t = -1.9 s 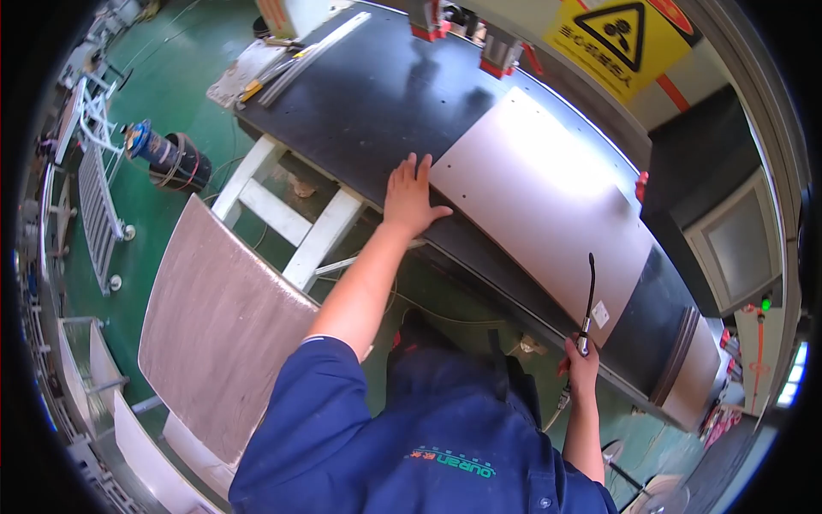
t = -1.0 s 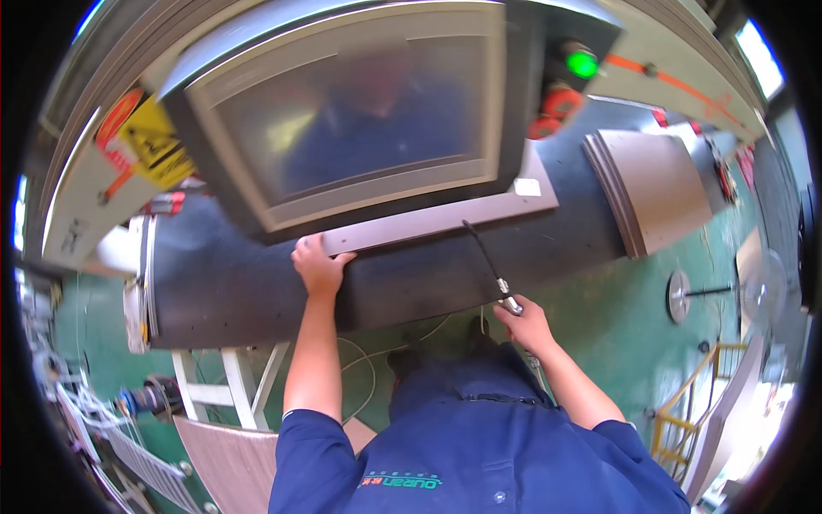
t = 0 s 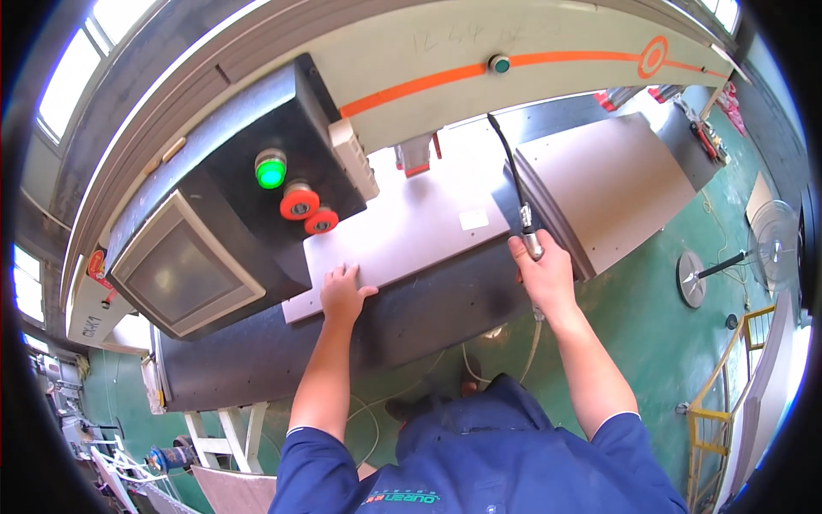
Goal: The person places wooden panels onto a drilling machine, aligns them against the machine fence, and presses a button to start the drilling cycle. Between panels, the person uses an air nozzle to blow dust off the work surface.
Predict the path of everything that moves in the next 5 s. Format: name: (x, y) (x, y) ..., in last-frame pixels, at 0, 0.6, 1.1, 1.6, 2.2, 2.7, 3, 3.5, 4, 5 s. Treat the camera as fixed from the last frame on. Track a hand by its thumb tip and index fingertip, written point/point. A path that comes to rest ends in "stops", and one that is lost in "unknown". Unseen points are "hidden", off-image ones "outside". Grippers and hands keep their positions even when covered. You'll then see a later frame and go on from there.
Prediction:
air blow gun with long black nozzle: (525, 216) (551, 162) (500, 298) (415, 358) outside outside outside outside outside (470, 483)
large rectangular brown panel: (392, 225) (372, 229) stops
square brown panel with white label: hidden hidden hidden hidden hidden hidden hidden hidden outside (303, 502)
left hand: (378, 288)/(355, 263) (377, 285)/(355, 267) (427, 489)/(424, 488) (468, 509)/(470, 506) (552, 486)/(558, 479) outside unknown
right hand: (511, 240)/(528, 255) (539, 178)/(550, 207) (493, 310)/(513, 328) (412, 369)/(437, 370) outside/(395, 511) outside outside outside outside (465, 493)/(477, 496)

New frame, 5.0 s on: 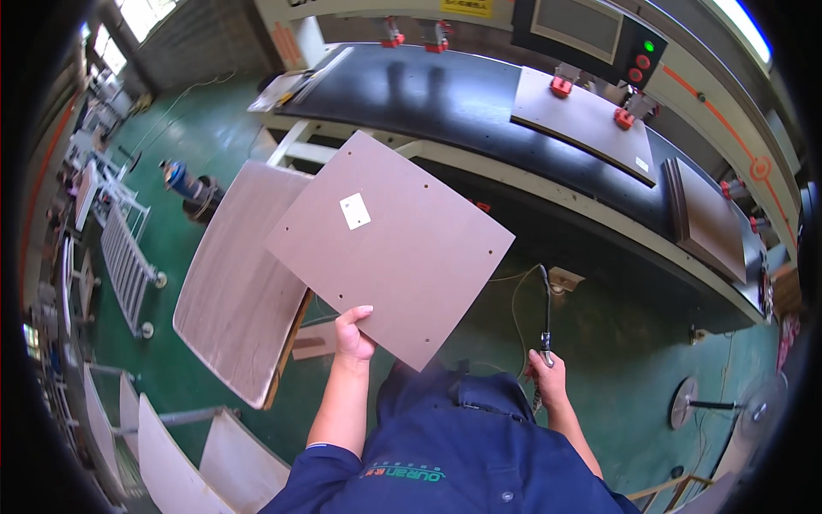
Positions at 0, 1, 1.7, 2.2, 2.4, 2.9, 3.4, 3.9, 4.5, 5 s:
air blow gun with long black nozzle: (545, 342) (555, 255) (562, 231) (557, 219) (551, 212) (543, 200) (538, 197) (541, 194) (538, 194) (534, 188)
square brown panel with white label: (389, 247) (414, 149) (421, 147) (426, 145) (425, 150) (427, 153) (427, 143) (406, 117) (400, 125) (411, 123)
left hand: (366, 310)/(374, 287) (406, 186)/(410, 178) (419, 181)/(419, 175) (420, 179)/(417, 186) (419, 185)/(420, 197) (417, 186)/(408, 198) (392, 178)/(387, 144) (406, 158)/(380, 136) (368, 154)/(342, 152) (391, 162)/(366, 166)
right hand: (531, 353)/(534, 365) (544, 262)/(546, 278) (554, 241)/(558, 254) (550, 227)/(555, 240) (543, 220)/(548, 232) (534, 206)/(539, 218) (529, 202)/(533, 214) stops

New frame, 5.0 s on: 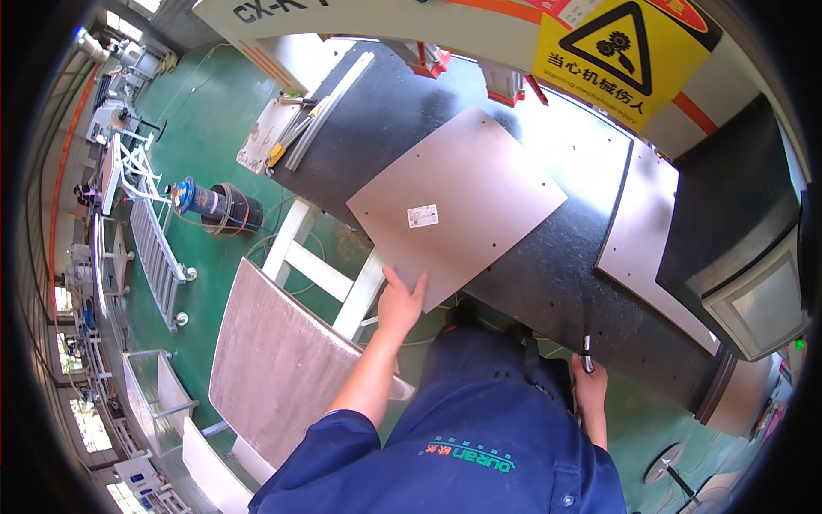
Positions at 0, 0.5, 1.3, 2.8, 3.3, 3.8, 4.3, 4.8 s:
air blow gun with long black nozzle: (587, 346) (568, 351) (577, 354) (564, 353) stops
left hand: (423, 276)/(392, 267) (422, 282)/(394, 268) (414, 283)/(406, 270) (414, 266)/(411, 260) (412, 265)/(409, 259) (413, 266)/(410, 260) (413, 267)/(409, 261) (419, 282)/(419, 282)
right hand: (574, 358)/(576, 373) (561, 365)/(571, 373) (564, 366)/(572, 382) (553, 368)/(566, 382) (552, 368)/(564, 383) stops

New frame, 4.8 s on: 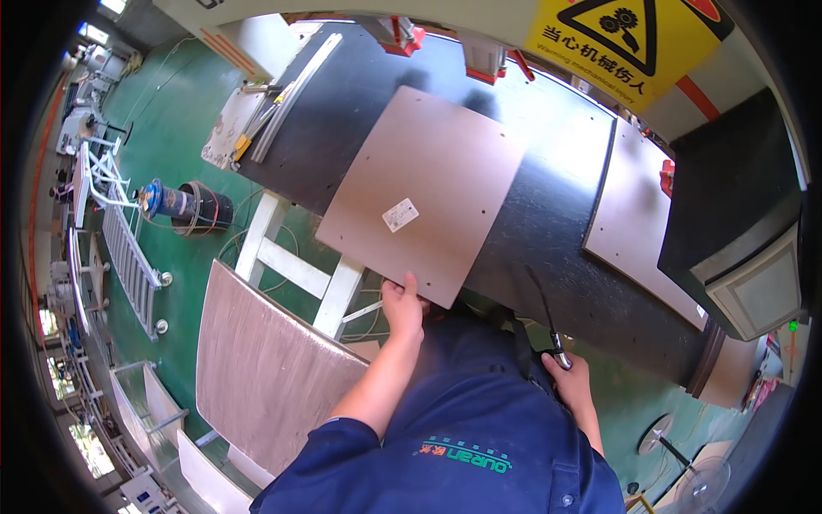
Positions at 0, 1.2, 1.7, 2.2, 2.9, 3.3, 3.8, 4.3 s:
air blow gun with long black nozzle: (556, 342) (554, 339) (552, 340) (553, 307) (548, 305) (548, 307) (575, 337) (626, 394)
large rectangular brown panel: (642, 225) (642, 225) (642, 225) (642, 225) (642, 225) (642, 225) (642, 225) (687, 292)
square brown panel with white label: (424, 193) (403, 109) (413, 93) (424, 98) (438, 112) stops
left hand: (399, 272)/(399, 272) (417, 180)/(380, 150) (416, 146)/(388, 117) (433, 145)/(401, 122) (412, 18)/outside (408, 22)/outside (525, 215)/(529, 187) (593, 253)/(592, 216)
right hand: (545, 358)/(555, 372) (543, 353)/(552, 368) (539, 355)/(547, 372) (540, 322)/(545, 340) (536, 316)/(539, 336) (535, 320)/(537, 337) (563, 347)/(558, 368) (615, 397)/(601, 412)

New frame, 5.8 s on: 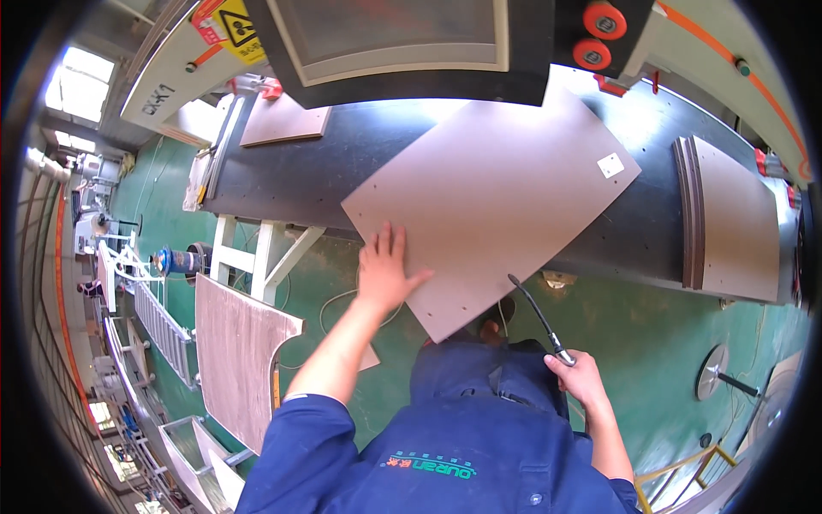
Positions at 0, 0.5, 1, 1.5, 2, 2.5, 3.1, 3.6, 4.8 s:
air blow gun with long black nozzle: (555, 342) (556, 322) (622, 344) (624, 368) (594, 357) (596, 351) (569, 311) (607, 317) (617, 298)
large rectangular brown panel: (495, 206) (494, 224) (487, 237) (548, 203) (551, 136) (548, 137) (523, 141) (563, 143) (578, 120)
left hand: (426, 273)/(398, 227) (412, 259)/(373, 243) (442, 317)/(428, 326) (495, 283)/(494, 228) (554, 182)/(529, 137) (561, 169)/(532, 131) (457, 162)/(447, 143) (461, 168)/(463, 153) (581, 182)/(592, 160)
right hand: (545, 361)/(555, 375) (546, 337)/(551, 327) (607, 349)/(605, 347) (610, 371)/(606, 374) (579, 364)/(583, 378) (580, 358)/(585, 372) (557, 325)/(563, 339) (592, 324)/(591, 342) (616, 305)/(614, 317)

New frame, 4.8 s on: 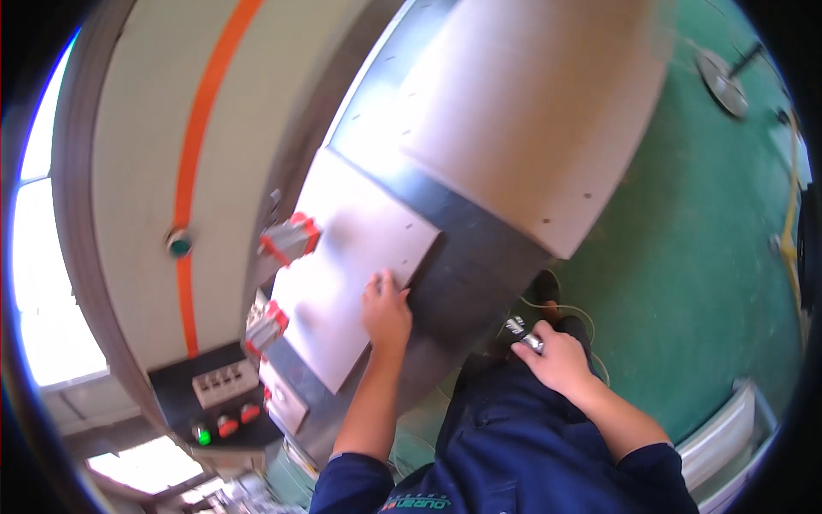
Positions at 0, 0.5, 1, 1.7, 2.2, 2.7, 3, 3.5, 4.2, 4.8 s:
air blow gun with long black nozzle: (520, 332) (466, 287) (358, 276) (435, 352) (386, 389) (358, 414) (341, 408) (361, 431) (386, 432) (408, 444)
square brown panel with white label: (284, 401) (284, 401) (284, 401) (284, 401) (284, 401) (284, 401) (284, 401) (287, 404) (322, 424) (341, 406)
left hand: (403, 290)/(387, 270) (389, 320)/(364, 308) (401, 306)/(376, 293) (421, 413)/(420, 404) (557, 426)/(563, 421) (539, 450)/(541, 446) (393, 464)/(393, 457) (315, 384)/(302, 385) (354, 423)/(343, 419) (308, 394)/(294, 390)
right hand: (518, 347)/(538, 341) (460, 316)/(493, 316) (361, 302)/(404, 311) (440, 367)/(465, 368) (389, 395)/(403, 382) (362, 421)/(370, 412) (349, 414)/(361, 411) (369, 441)/(378, 444) (392, 441)/(402, 446) (411, 456)/(423, 459)

